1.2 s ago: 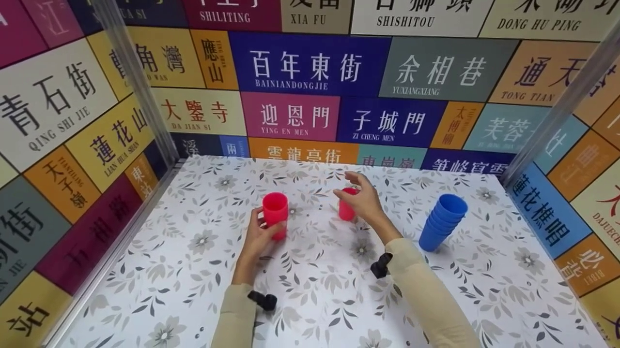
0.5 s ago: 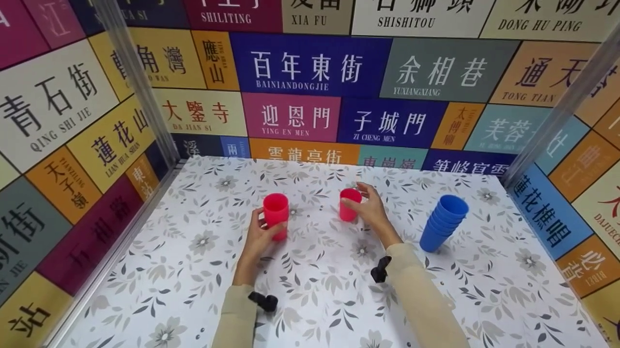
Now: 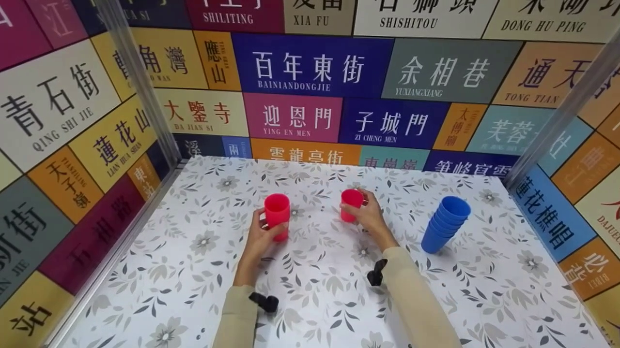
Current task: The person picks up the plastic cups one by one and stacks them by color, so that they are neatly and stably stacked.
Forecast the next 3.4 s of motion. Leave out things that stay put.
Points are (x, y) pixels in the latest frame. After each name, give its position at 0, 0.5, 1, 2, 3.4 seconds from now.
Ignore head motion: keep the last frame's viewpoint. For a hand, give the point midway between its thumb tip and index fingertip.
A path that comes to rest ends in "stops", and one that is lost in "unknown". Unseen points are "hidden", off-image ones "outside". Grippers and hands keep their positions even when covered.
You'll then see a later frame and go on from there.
red plastic cup: (351, 205) (353, 202) (346, 191) (311, 179) (279, 189)
right hand: (357, 192) (358, 190) (351, 181) (314, 170) (283, 178)

